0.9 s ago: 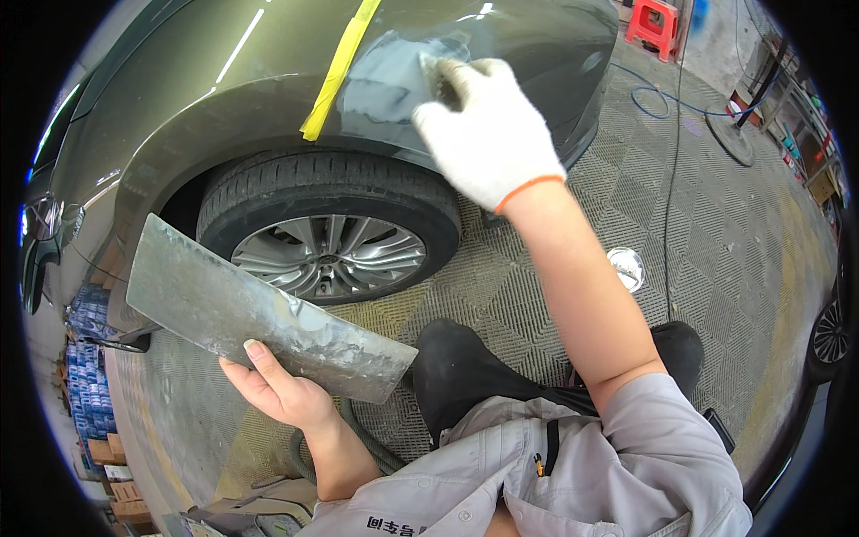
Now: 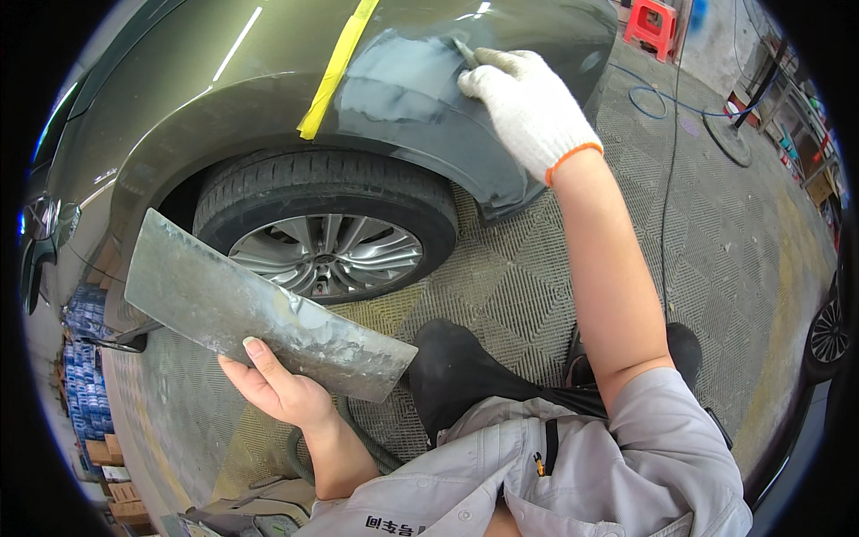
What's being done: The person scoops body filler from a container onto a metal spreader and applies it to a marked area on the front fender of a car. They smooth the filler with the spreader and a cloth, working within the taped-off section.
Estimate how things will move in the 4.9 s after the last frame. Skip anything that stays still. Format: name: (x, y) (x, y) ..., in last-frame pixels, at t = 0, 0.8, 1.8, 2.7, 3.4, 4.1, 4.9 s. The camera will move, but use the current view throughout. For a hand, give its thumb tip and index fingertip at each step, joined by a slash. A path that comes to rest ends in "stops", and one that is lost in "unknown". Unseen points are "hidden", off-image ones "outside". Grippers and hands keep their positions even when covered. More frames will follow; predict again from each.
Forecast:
large metal mixing plate: (262, 309) (262, 300) (321, 231) (534, 126) (638, 185) (582, 136) (557, 152)
small metal filler spreader: (466, 54) (463, 90) (454, 274) (606, 267) (672, 250) (643, 205) (594, 174)
left hand: (242, 344)/(230, 323) (249, 336)/(239, 312) (294, 270)/(293, 236) (525, 145)/(521, 137) (629, 182)/(628, 178) (585, 163)/(576, 154) (567, 162)/(547, 140)
right hand: (468, 82)/(488, 60) (465, 122)/(480, 83) (507, 373)/(446, 272) (622, 267)/(619, 285) (664, 277)/(669, 243) (645, 231)/(643, 200) (595, 192)/(595, 166)

